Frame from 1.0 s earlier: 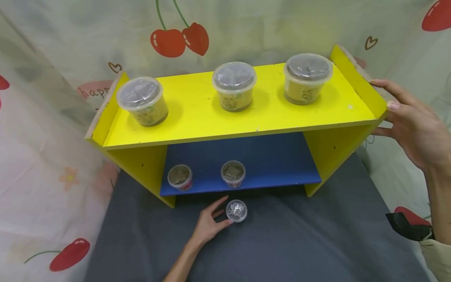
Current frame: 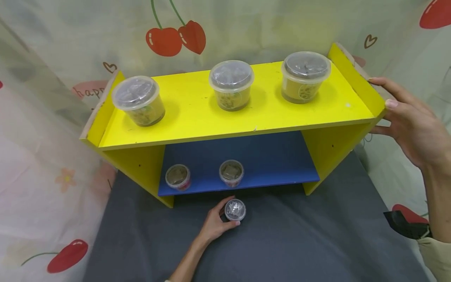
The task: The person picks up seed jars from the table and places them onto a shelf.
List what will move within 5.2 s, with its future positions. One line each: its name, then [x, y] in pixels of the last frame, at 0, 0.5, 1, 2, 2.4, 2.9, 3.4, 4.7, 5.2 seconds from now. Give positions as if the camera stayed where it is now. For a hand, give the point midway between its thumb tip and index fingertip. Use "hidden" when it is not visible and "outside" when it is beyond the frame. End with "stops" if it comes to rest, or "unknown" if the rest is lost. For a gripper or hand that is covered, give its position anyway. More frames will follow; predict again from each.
small clear lidded seed jar: [235, 211] [235, 210] [236, 209] [239, 212] [246, 214] [252, 212] [260, 206] [279, 181] [283, 173]
left hand: [237, 207] [240, 206] [240, 205] [243, 208] [249, 210] [255, 208] [261, 202] [276, 178] [280, 170]

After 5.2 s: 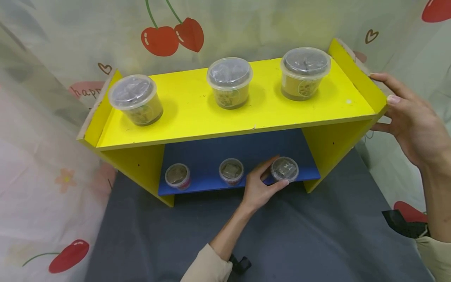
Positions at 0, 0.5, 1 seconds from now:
small clear lidded seed jar: [283, 171] [287, 167] [291, 165]

